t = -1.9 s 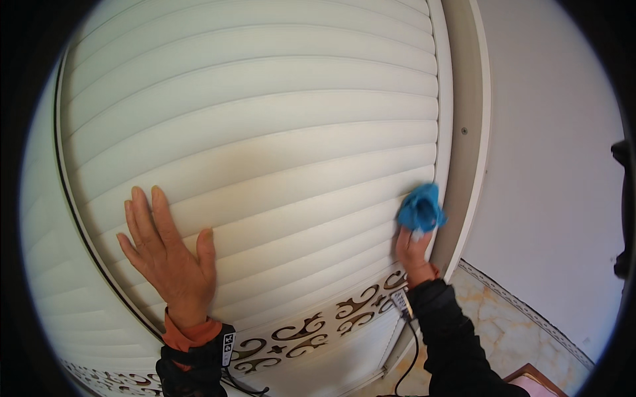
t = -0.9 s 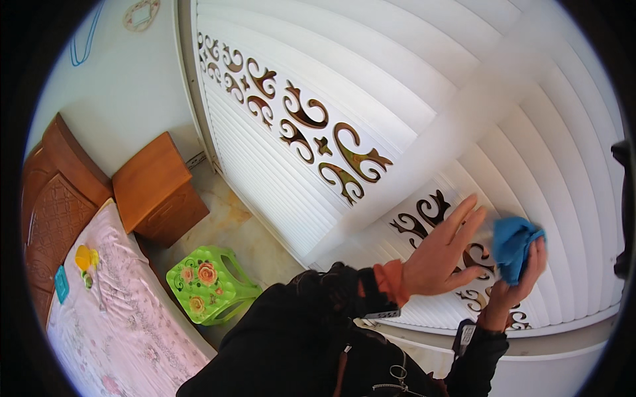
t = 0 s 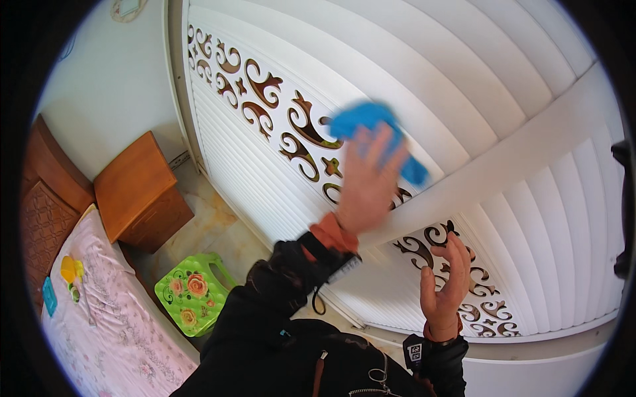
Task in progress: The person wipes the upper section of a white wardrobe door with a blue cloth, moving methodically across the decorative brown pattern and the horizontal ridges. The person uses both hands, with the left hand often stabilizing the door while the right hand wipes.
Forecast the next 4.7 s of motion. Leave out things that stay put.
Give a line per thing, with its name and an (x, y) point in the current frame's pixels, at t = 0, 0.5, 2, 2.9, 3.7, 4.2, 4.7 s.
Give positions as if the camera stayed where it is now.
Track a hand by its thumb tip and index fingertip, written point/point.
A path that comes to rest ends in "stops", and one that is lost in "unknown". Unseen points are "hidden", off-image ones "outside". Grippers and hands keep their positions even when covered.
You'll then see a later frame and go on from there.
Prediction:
blue cloth: (376, 129) (397, 173) (318, 86) outside (237, 0) outside hidden
white sliding wardrobe door with brown pattern: (280, 124) (278, 133) (260, 101) (275, 69) (265, 58) (387, 98) (365, 131)
left hand: (387, 166)/(394, 136) (401, 199)/(417, 175) (328, 122)/(337, 90) (301, 21)/outside (256, 8)/outside outside unknown
right hand: (430, 268)/(449, 241) (426, 233)/(465, 207) (482, 202)/(518, 200) (582, 217)/(600, 230) (584, 243)/(595, 251) unknown

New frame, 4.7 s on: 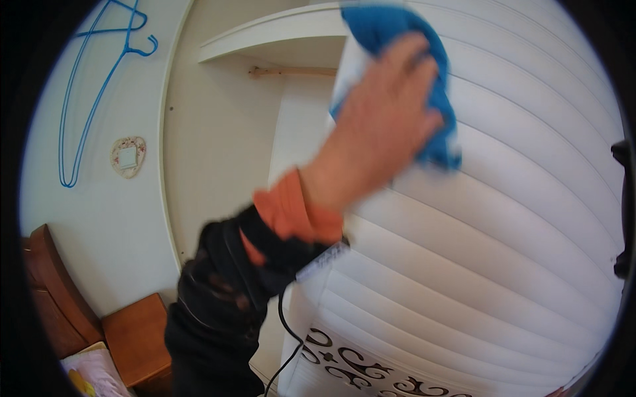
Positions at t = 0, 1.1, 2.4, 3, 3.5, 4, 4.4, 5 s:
blue cloth: (412, 60) hidden (366, 275) (407, 364) (386, 368) (334, 348) (341, 374) outside
white sliding wardrobe door with brown pattern: (427, 367) (391, 380) stops
right hand: (560, 392)/(566, 389) outside outside/(556, 391) outside/(550, 392) outside outside outside outside

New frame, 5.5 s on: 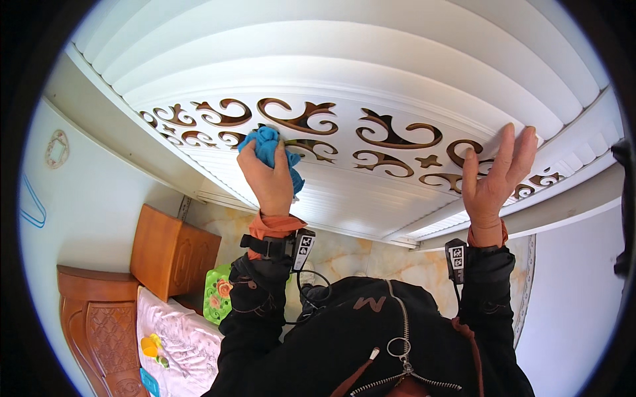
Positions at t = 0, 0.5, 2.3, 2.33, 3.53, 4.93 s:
blue cloth: (270, 151) (334, 151) (407, 139) (410, 147) (473, 158) (377, 145)
left hand: (281, 147)/(254, 141) (352, 169)/(341, 143) (406, 159)/(429, 148) (406, 164)/(427, 155) (471, 176)/(491, 168) (381, 171)/(382, 143)
right hand: (474, 148)/(508, 124) (472, 152)/(495, 124) (484, 169)/(518, 158) (484, 169)/(517, 158) (467, 171)/(505, 156) (470, 172)/(501, 159)

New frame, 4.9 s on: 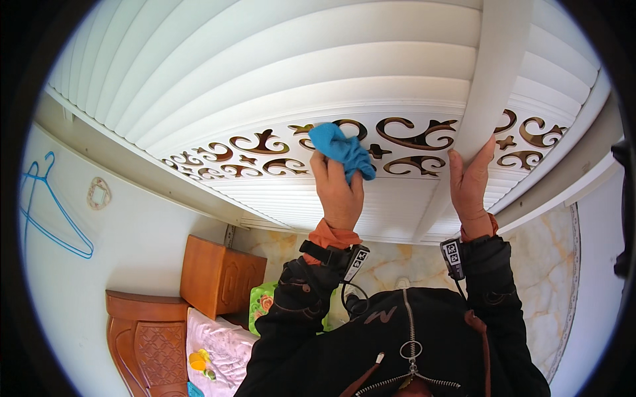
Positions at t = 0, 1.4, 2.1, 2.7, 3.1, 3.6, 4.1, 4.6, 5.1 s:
blue cloth: (343, 149) (358, 150) (350, 136) (347, 156) (351, 156) (294, 159) (306, 147) (332, 151) (345, 162)
left hand: (357, 172)/(344, 146) (358, 163)/(357, 143) (348, 153)/(342, 121) (339, 170)/(340, 155) (357, 171)/(342, 151) (288, 161)/(281, 155) (305, 151)/(295, 134) (329, 157)/(316, 136) (338, 182)/(334, 151)

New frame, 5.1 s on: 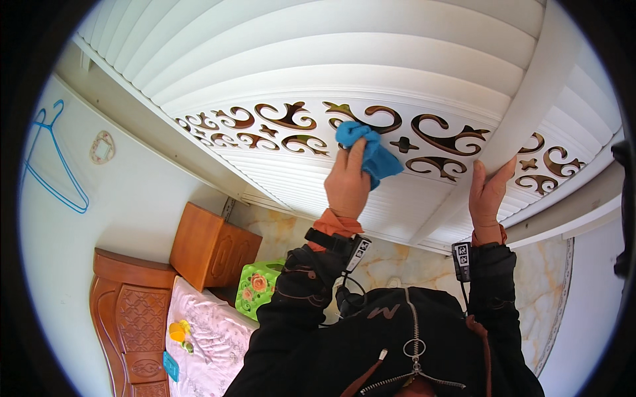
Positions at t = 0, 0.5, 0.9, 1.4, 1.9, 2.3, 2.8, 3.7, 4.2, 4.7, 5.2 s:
blue cloth: (370, 151) (346, 142) (353, 146) (399, 156) (347, 137) (378, 148) (384, 126) (339, 143) (372, 142) (379, 144) (356, 195)
left hand: (359, 169)/(362, 137) (334, 149)/(332, 123) (345, 157)/(332, 128) (390, 162)/(377, 133) (324, 126)/(323, 114) (367, 153)/(367, 130) (373, 135)/(372, 107) (357, 160)/(346, 142) (390, 160)/(375, 134) (390, 163)/(383, 140) (349, 201)/(349, 189)

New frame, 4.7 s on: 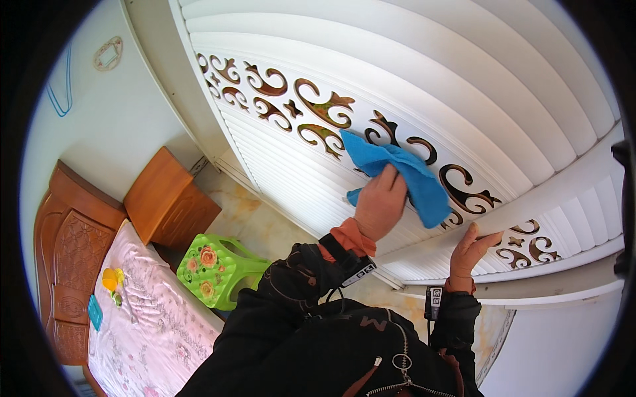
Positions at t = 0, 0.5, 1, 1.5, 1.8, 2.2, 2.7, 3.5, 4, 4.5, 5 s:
blue cloth: (397, 171) (347, 207) (303, 135) (325, 156) (298, 151) (296, 148) (312, 139) (313, 155) (341, 148) (320, 158) (374, 220)
left hand: (399, 193)/(404, 169) (338, 211)/(342, 200) (312, 153)/(305, 137) (349, 167)/(342, 148) (298, 146)/(309, 135) (296, 146)/(307, 138) (286, 135)/(317, 119) (296, 151)/(320, 136) (341, 155)/(351, 134) (334, 167)/(338, 143) (393, 225)/(402, 213)
right hand: (474, 224)/(501, 219) (476, 224)/(502, 218) (483, 228)/(503, 224) (489, 235)/(506, 231) (490, 236)/(505, 232) (486, 237)/(505, 232) (484, 239)/(501, 234) (481, 240)/(498, 235) (479, 237)/(495, 231) (479, 234)/(492, 228) (454, 253)/(484, 240)

